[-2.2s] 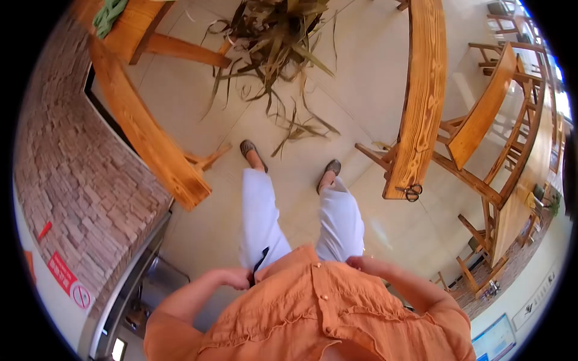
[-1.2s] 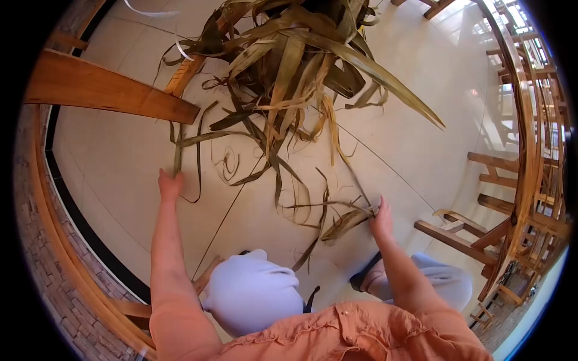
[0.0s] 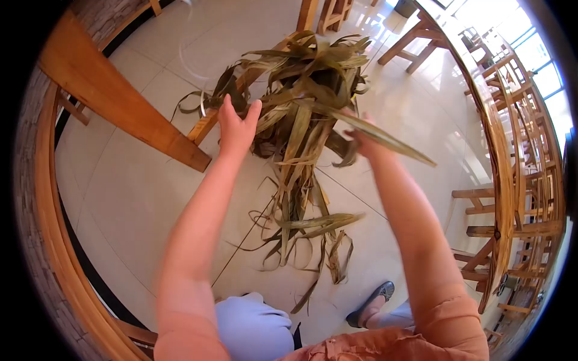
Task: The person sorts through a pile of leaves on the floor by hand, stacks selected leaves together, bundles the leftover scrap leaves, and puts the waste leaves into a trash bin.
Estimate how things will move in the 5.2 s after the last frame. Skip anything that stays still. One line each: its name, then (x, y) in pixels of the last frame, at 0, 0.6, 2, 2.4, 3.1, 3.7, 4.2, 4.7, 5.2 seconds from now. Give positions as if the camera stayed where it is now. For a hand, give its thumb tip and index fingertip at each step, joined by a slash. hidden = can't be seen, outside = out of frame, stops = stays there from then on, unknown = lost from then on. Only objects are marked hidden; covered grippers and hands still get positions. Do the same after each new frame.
pile of long green leaves: (298, 99) (309, 95) (292, 216) (287, 227) stops
small bundle of white string: hidden hidden hidden (195, 201) (261, 245) (193, 250) (65, 294) hidden hidden
left hand: (255, 105)/(231, 96) (337, 133)/(325, 111) (230, 158)/(232, 151) (188, 209)/(191, 208) (237, 230)/(238, 225) (185, 244)/(179, 211) (75, 301)/(49, 289) (199, 251)/(199, 210) (289, 93)/(270, 92)
right hand: (344, 111)/(356, 114) (326, 102)/(333, 100) (325, 228)/(331, 219) (326, 225)/(331, 217) (272, 229)/(270, 223) (291, 243)/(287, 220) (357, 188)/(363, 175) (341, 169)/(349, 161) (364, 165)/(374, 155)

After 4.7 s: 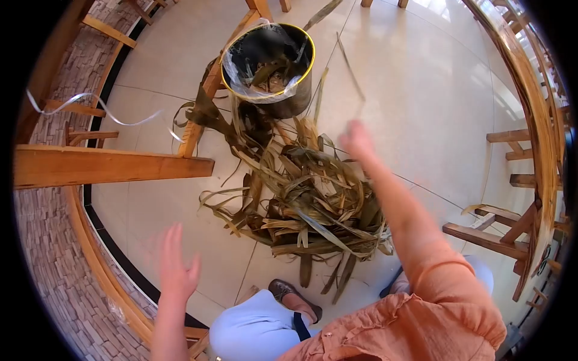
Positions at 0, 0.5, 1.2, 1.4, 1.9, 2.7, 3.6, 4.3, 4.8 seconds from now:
pile of long green leaves: (303, 194) (303, 194) (303, 194) (312, 208) stops
black trash bin with yellow rim: (269, 69) (269, 69) (379, 61) stops
left hand: (190, 259)/(178, 227) (243, 82)/(232, 86) (227, 115)/(209, 134) (257, 114)/(247, 107) (300, 155)/(302, 144) (264, 134)/(261, 132) (270, 102)/(263, 93) (215, 107)/(217, 114) (305, 187)/(300, 179)
right hand: (343, 136)/(352, 125) (369, 126)/(379, 111) unknown

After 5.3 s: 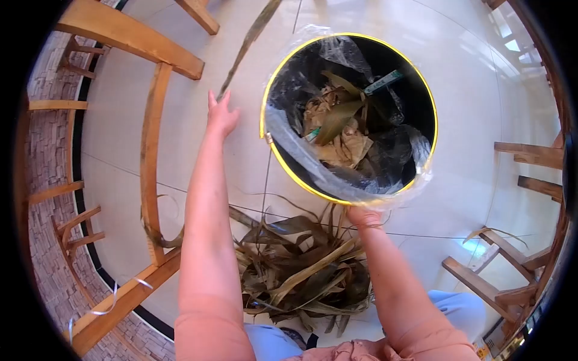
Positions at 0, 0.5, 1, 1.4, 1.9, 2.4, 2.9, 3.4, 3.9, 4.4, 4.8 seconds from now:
long narrow gray-green leaf: (251, 38) (249, 87) (274, 273) stops
broad yellow-green leaf: (284, 116) (284, 116) (284, 116) (284, 116) (242, 153) (208, 296) outside outside (189, 347) (175, 343) (147, 354)
left hand: (236, 111)/(224, 89) (245, 181)/(243, 168) (265, 352)/(271, 346) (264, 190)/(259, 171) (224, 199)/(215, 191) (192, 309)/(178, 308) unknown
right hand: (340, 196)/(355, 178) (344, 196)/(357, 179) (346, 189)/(358, 167) (346, 191)/(358, 168) (346, 191)/(360, 169) (348, 189)/(358, 165) outside outside outside outside/(287, 358) (290, 308)/(283, 299)

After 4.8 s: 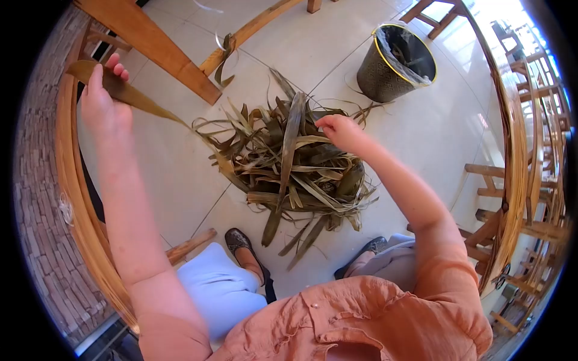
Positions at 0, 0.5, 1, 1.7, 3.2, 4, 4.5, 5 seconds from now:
broad yellow-green leaf: (131, 95) (188, 155) (231, 241) (251, 234) (182, 227) (181, 229) (173, 228) (185, 238)
broad dark green leaf: hidden hidden hidden (244, 119) (237, 239) (230, 254) (186, 234) (194, 241)
left hand: (98, 69)/(109, 60) (172, 108)/(177, 98) (224, 227)/(215, 210) (240, 197)/(244, 187) (151, 228)/(150, 210) (170, 237)/(191, 205) (143, 228)/(157, 200) (131, 233)/(138, 210)
right hand: (326, 129)/(319, 126) (297, 109)/(300, 105) (352, 91)/(346, 90) (281, 123)/(271, 117) (221, 226)/(213, 228) (214, 237)/(200, 236) (225, 236)/(223, 232) (249, 242)/(248, 233)

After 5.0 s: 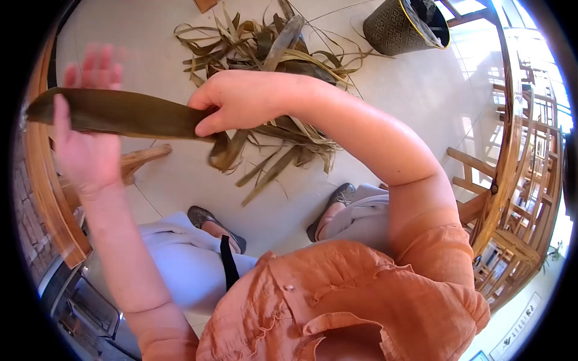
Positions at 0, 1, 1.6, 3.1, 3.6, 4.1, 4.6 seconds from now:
broad yellow-green leaf: (122, 113) (139, 141) (163, 150) (163, 141) (114, 94) (113, 98) (61, 122)
broad dark green leaf: (131, 114) (142, 142) (165, 151) (170, 146) hidden hidden hidden
broad dark green leaf: hidden (352, 8) (335, 44) (154, 88) (187, 133) (182, 138) (148, 119)
left hand: (61, 97)/(79, 65) (82, 108)/(99, 94) (131, 96)/(149, 93) (145, 87)/(144, 90) (113, 83)/(152, 66) (127, 85)/(157, 66) (85, 88)/(112, 56)
right hand: (202, 131)/(204, 123) (391, 22)/(378, 10) (340, 33)/(303, 31) (196, 84)/(192, 35) (168, 105)/(172, 111) (170, 118)/(177, 111) (179, 135)/(186, 134)

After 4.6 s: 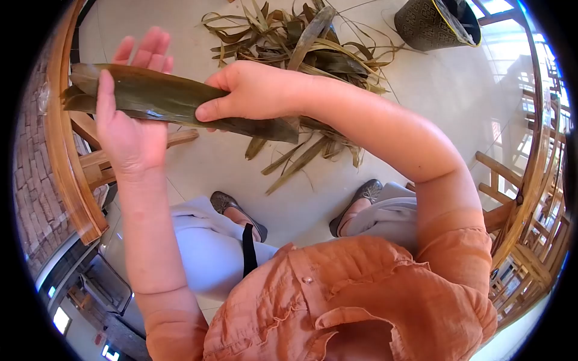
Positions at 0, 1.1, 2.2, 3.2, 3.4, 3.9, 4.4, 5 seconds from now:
broad yellow-green leaf: (81, 101) (101, 148) (136, 125) (143, 147) (135, 147) (139, 148) (145, 145) (160, 138)
broad dark green leaf: (172, 99) (103, 146) (141, 126) hidden hidden hidden hidden hidden
broad olive-green leaf: hidden (275, 66) (153, 64) (145, 146) (139, 146) (142, 147) (146, 144) (162, 137)
ragged brownish-green leaf: hidden hidden hidden (312, 77) (291, 74) (275, 25) hidden hidden
pale yellow-green leaf: hidden hidden hidden hidden hidden (284, 116) (289, 109) (196, 66)
left hand: (107, 68)/(135, 39) (61, 139)/(76, 109) (92, 92)/(100, 85) (85, 118)/(96, 101) (89, 116)/(101, 99) (96, 111)/(108, 97) (103, 104)/(117, 92) (109, 90)/(132, 85)
right hand: (203, 117)/(211, 116) (308, 91)/(311, 94) (194, 65)/(197, 60) (331, 72)/(329, 59) (304, 72)/(301, 66) (297, 36)/(293, 28) (308, 116)/(307, 111) (211, 71)/(207, 69)

